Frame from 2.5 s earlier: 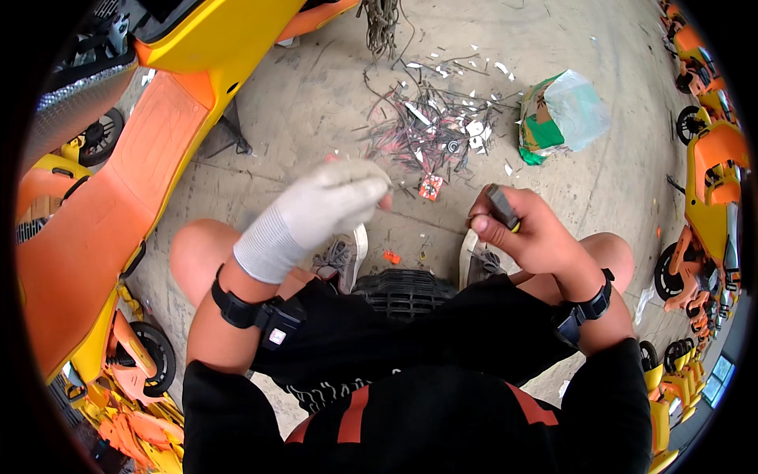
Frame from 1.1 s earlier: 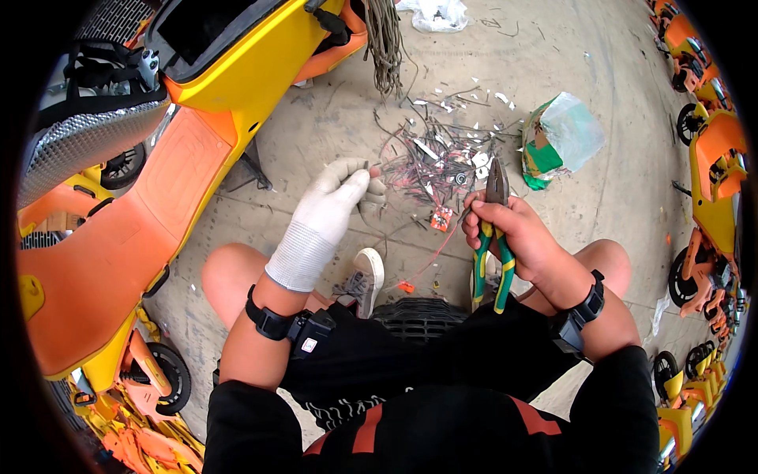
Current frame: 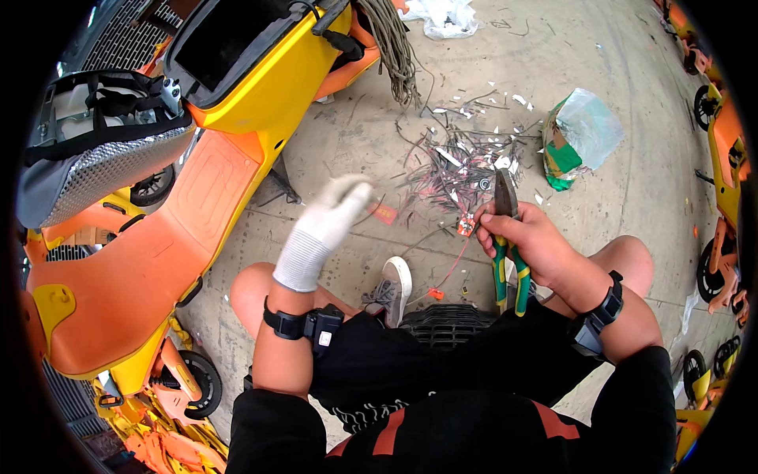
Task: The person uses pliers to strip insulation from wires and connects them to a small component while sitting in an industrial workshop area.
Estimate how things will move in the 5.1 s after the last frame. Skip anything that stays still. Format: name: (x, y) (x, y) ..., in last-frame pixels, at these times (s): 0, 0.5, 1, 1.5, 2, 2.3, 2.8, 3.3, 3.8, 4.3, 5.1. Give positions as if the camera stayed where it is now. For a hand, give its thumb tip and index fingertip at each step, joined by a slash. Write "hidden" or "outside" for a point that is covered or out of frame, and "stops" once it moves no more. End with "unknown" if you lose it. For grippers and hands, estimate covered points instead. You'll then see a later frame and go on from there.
green and yellow handled pliers: (508, 237) (506, 239) (498, 246) (482, 280) (487, 271) (499, 267) (511, 210) (499, 230) stops
long gray cable sheath: (359, 204) (346, 229) stops
thin red wire: (458, 258) (464, 239) (453, 245) (460, 276) (463, 282) (461, 283) (435, 214) (450, 226) (455, 230) stops
left hand: (363, 188)/(368, 186) (455, 241)/(463, 246) (451, 249)/(450, 249) (457, 284)/(457, 283) (454, 284)/(453, 295) (446, 282)/(446, 291) (411, 232)/(420, 238) (442, 238)/(446, 237) (450, 240)/(456, 243) (445, 238)/(451, 238) (447, 239)/(452, 234)
right hand: (484, 219)/(477, 222) (478, 235)/(470, 231) (489, 258)/(464, 240) (481, 293)/(473, 276) (470, 292)/(471, 288) (476, 289)/(485, 285) (495, 215)/(496, 204) (462, 226)/(462, 223) stops

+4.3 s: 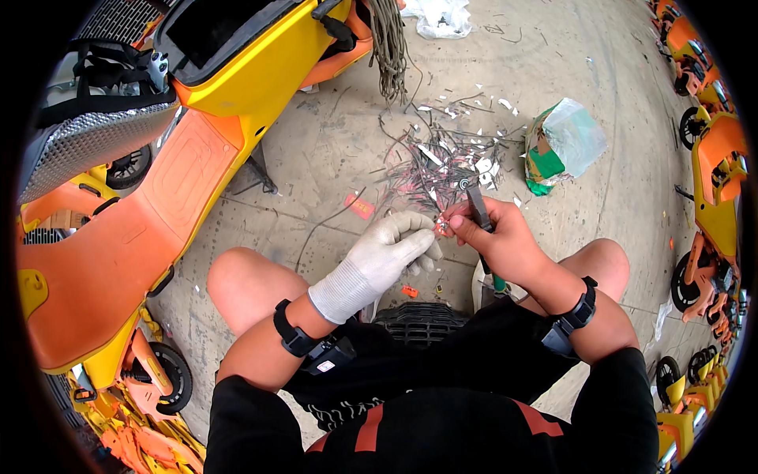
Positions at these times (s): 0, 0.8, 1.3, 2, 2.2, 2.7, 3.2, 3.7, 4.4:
green and yellow handled pliers: (487, 228) (488, 226) (489, 228) (486, 229) (489, 228) (493, 226) (509, 203) (518, 195) (485, 225)
thin red wire: (437, 225) (440, 225) (446, 241) (440, 227) (443, 228) (442, 219) (424, 193) (427, 271) (449, 228)
left hand: (428, 234)/(433, 235) (430, 236)/(435, 231) (438, 248)/(445, 248) (431, 234)/(435, 235) (437, 239)/(438, 239) (426, 225)/(430, 228) (394, 203)/(394, 202) (415, 276)/(409, 267) (448, 237)/(449, 241)
right hand: (449, 221)/(445, 221) (453, 221)/(449, 220) (458, 230)/(456, 232) (453, 227)/(451, 221) (451, 224)/(454, 222) (457, 219)/(460, 221) (479, 192)/(485, 199) (490, 181)/(497, 190) (453, 226)/(460, 229)

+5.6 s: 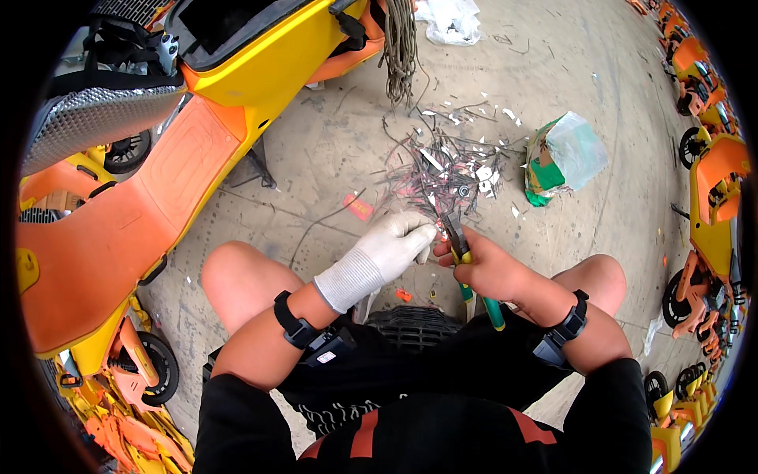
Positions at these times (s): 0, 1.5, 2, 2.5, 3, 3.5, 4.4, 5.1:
green and yellow handled pliers: (465, 258) (468, 264) (473, 265) (503, 234) (489, 251) (487, 249) (489, 230) (509, 213)
thin red wire: (438, 229) (451, 247) (454, 244) (437, 232) (453, 247) (452, 249) (437, 231) (445, 221)
left hand: (431, 229)/(434, 238) (444, 246)/(447, 263) (445, 247)/(449, 262) (426, 235)/(431, 248) (439, 256)/(442, 269) (436, 253)/(436, 269) (426, 234)/(433, 248) (419, 223)/(430, 240)
right hand: (459, 273)/(440, 244) (460, 280)/(437, 259) (470, 285)/(439, 258) (487, 242)/(474, 212) (481, 257)/(460, 241) (475, 261)/(471, 244) (473, 233)/(461, 201) (481, 221)/(488, 208)

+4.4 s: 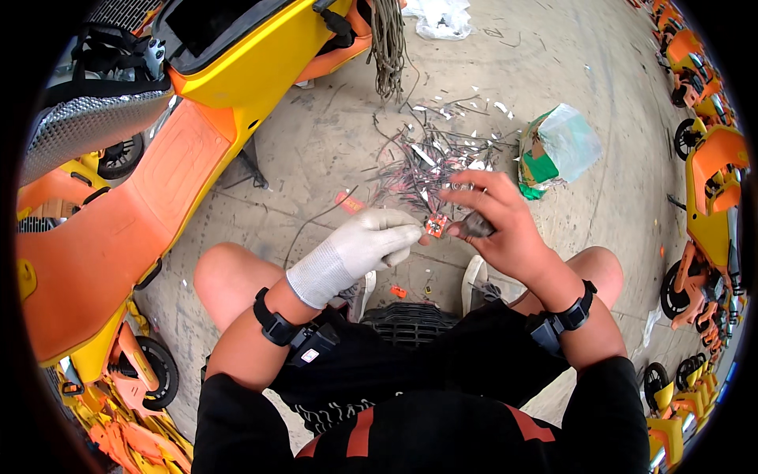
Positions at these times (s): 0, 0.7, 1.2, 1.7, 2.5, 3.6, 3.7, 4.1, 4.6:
green and yellow handled pliers: (480, 224) (501, 206) (520, 190) (460, 240) (468, 250) (463, 242) (463, 245) (462, 243) (482, 230)
thin red wire: (426, 226) (435, 216) (389, 189) (429, 212) (423, 227) (436, 243) (438, 246) (439, 246) (437, 236)
left hand: (415, 230)/(423, 244) (408, 219)/(420, 236) (371, 191)/(389, 202) (411, 197)/(428, 191) (414, 235)/(415, 224) (424, 248)/(425, 243) (427, 250)/(423, 247) (429, 253)/(423, 255) (409, 240)/(408, 243)
right hand: (464, 228)/(450, 196) (471, 215)/(479, 202) (486, 190)/(493, 189) (449, 242)/(447, 227) (458, 240)/(436, 222) (445, 251)/(444, 235) (447, 256)/(444, 235) (449, 255)/(447, 241) (466, 245)/(465, 235)

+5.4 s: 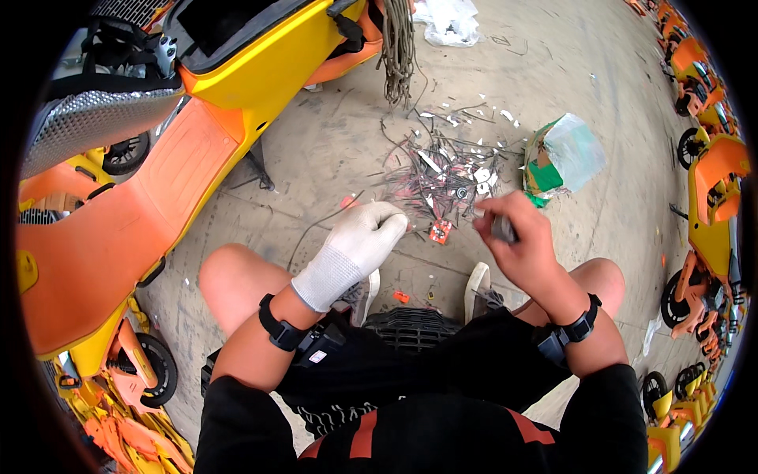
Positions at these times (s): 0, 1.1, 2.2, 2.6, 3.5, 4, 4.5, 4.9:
green and yellow handled pliers: (505, 229) (482, 260) (487, 244) (487, 256) (502, 240) (494, 243) (487, 245) (485, 253)
thin red wire: (417, 226) (445, 255) (432, 235) (436, 244) (425, 216) (428, 234) (436, 241) (443, 245)
left hand: (402, 220)/(401, 230) (415, 256)/(426, 244) (412, 238)/(410, 257) (415, 249)/(416, 265) (393, 219)/(396, 212) (408, 233)/(406, 251) (417, 244)/(416, 259) (410, 251)/(417, 242)
right hand: (481, 233)/(480, 209) (456, 265)/(452, 266) (474, 249)/(451, 229) (465, 256)/(458, 247) (481, 216)/(481, 233) (476, 241)/(460, 223) (469, 249)/(465, 241) (461, 241)/(463, 258)

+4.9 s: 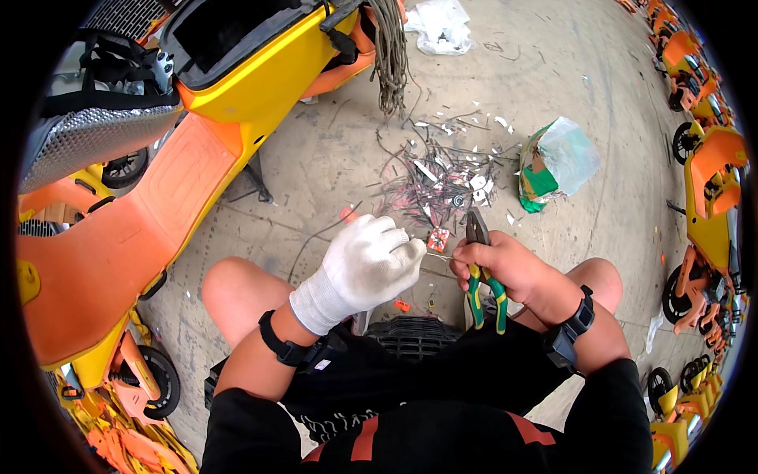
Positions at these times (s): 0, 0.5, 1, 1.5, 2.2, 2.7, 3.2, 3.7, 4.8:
green and yellow handled pliers: (481, 261) (498, 246) (497, 249) (495, 256) (492, 248) (488, 252) (485, 256) (472, 254) (487, 259)
thin red wire: (439, 255) (417, 222) (421, 247) (419, 257) (422, 230) (427, 247) (434, 258) (438, 263) (428, 249)
left hand: (407, 262)/(414, 252) (388, 230)/(388, 222) (403, 255)/(399, 267) (407, 259)/(407, 276) (399, 245)/(398, 238) (409, 252)/(412, 266) (417, 261)/(420, 277) (421, 269)/(421, 261) (415, 253)/(414, 268)
right hand: (457, 250)/(459, 267) (477, 222)/(477, 241) (481, 249)/(467, 230) (474, 250)/(470, 243) (477, 217)/(475, 240) (473, 261)/(452, 246) (468, 261)/(452, 251) (450, 267)/(456, 265) (476, 268)/(450, 250)

